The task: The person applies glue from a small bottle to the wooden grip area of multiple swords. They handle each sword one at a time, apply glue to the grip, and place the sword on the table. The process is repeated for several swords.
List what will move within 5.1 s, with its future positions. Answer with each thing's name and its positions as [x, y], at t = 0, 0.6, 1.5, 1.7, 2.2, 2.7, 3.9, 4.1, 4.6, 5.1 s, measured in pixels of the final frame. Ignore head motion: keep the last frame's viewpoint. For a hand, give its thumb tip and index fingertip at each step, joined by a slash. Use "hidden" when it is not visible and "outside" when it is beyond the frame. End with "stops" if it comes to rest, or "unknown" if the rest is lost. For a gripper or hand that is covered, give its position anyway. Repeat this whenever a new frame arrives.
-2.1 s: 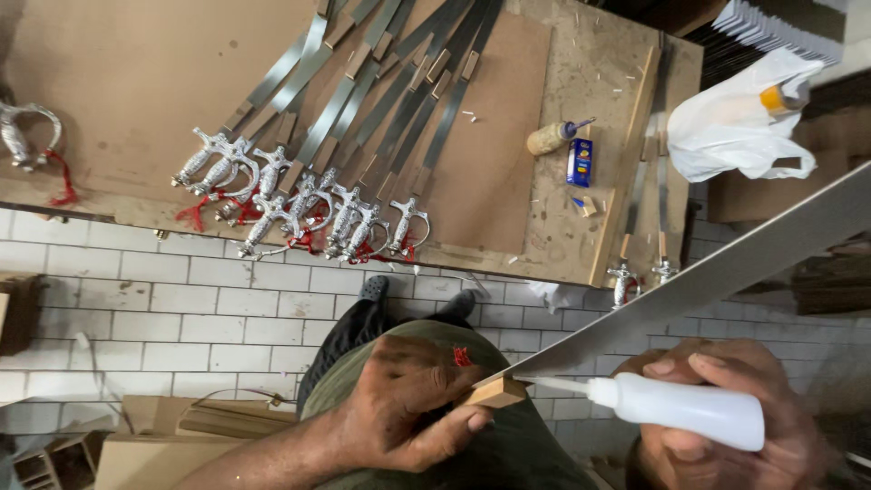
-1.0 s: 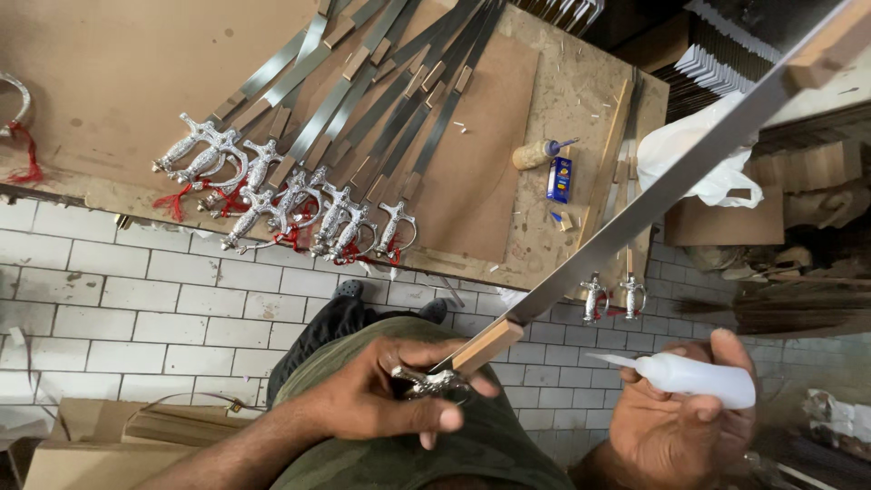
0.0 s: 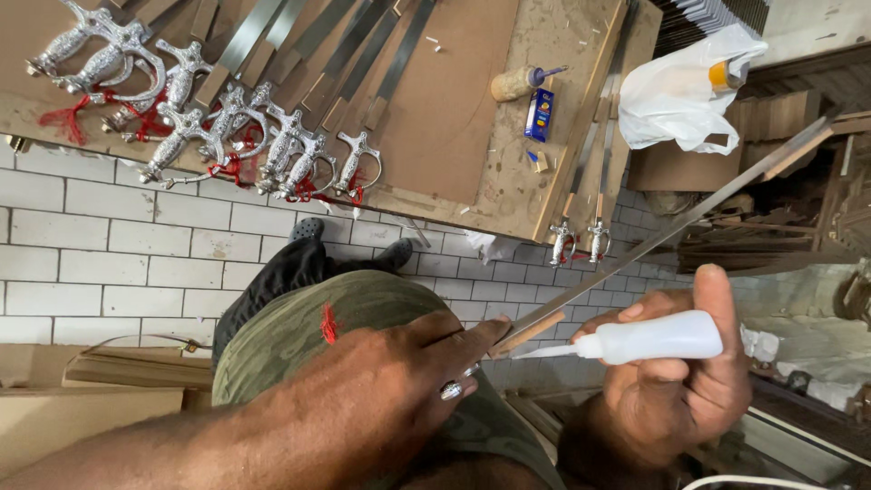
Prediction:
silver-hilted sword with wooden blocks: [640, 252] [647, 254] [647, 180] [641, 174] [627, 197] [630, 207] [555, 159] [559, 158] [543, 158] [461, 175]
white plastic glue bottle: [651, 339] [652, 330] [694, 322] [675, 317] [640, 305] [692, 287] [551, 374] [545, 373] [639, 239] [488, 201]
left hand: [440, 403]/[491, 329] [443, 407]/[501, 327] [489, 331]/[510, 233] [479, 323]/[500, 241] [478, 331]/[505, 253] [478, 333]/[508, 260] [499, 351]/[502, 221] [496, 352]/[503, 217] [385, 338]/[430, 222] [294, 236]/[298, 231]
right hand: [667, 376]/[702, 290] [662, 343]/[723, 283] [729, 355]/[736, 290] [698, 351]/[718, 279] [655, 341]/[688, 268] [709, 314]/[753, 262] [585, 350]/[557, 321] [581, 367]/[544, 338] [652, 267]/[636, 221] [508, 218]/[495, 189]

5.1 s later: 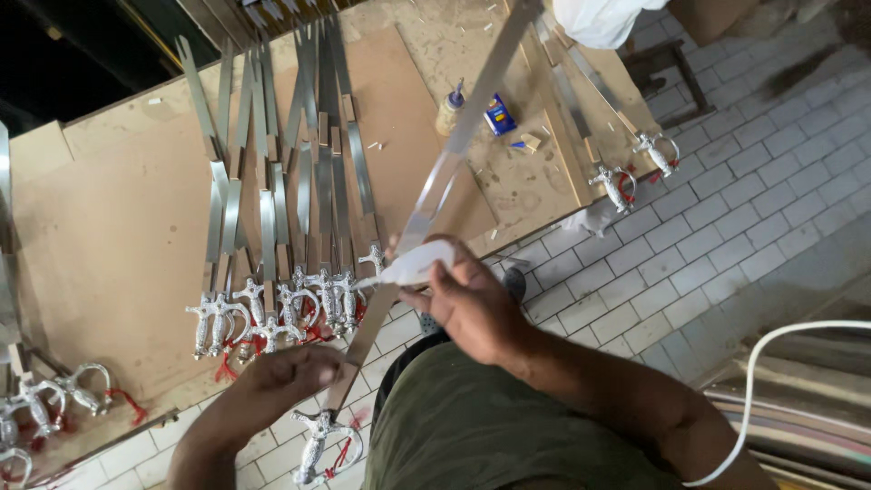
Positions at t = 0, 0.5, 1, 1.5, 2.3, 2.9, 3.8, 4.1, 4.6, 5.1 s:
silver-hilted sword with wooden blocks: [401, 252] [412, 170] [301, 389] [322, 386] [284, 397] [276, 418] [296, 422] [315, 416] [347, 407] [351, 404]
white plastic glue bottle: [415, 264] [495, 265] [626, 312] [604, 308] [623, 287] [545, 299] [588, 288] [626, 287] [521, 382] [504, 391]
left hand: [328, 375]/[340, 364] [328, 298]/[338, 308] [379, 363]/[357, 353] [400, 364]/[380, 365] [360, 373]/[337, 354] [351, 383]/[322, 363] [371, 390]/[346, 377] [394, 378]/[366, 371] [388, 365]/[375, 368] [391, 365]/[376, 359]
right hand: [435, 266]/[419, 248] [514, 269]/[495, 246] [635, 340]/[666, 276] [607, 326]/[645, 280] [623, 297]/[664, 253] [543, 313]/[574, 262] [583, 307]/[623, 253] [625, 307]/[674, 255] [526, 397]/[530, 396] [526, 417]/[507, 405]

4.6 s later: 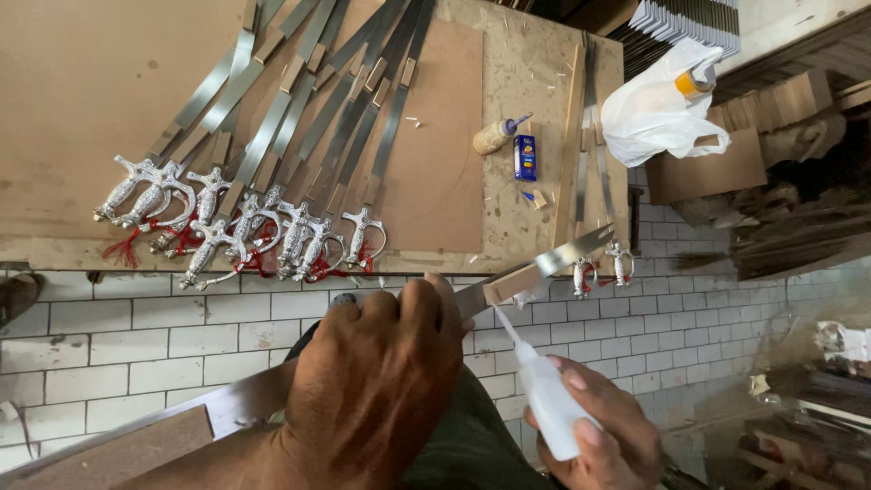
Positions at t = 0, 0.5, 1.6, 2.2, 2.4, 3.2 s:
silver-hilted sword with wooden blocks: [361, 351] [362, 349] [323, 337] [329, 264] [321, 211] hidden
white plastic glue bottle: [551, 399] [516, 402] [613, 334] [633, 308] [662, 315] [826, 394]
left hand: [425, 328]/[410, 324] [423, 329]/[411, 316] [399, 332]/[386, 275] [380, 254]/[361, 222] [364, 194]/[349, 167] [538, 207]/[539, 188]
right hand: [529, 416]/[584, 414] [521, 434]/[524, 415] [607, 354]/[647, 320] [638, 324]/[657, 303] [668, 324]/[681, 312] [841, 407]/[830, 404]

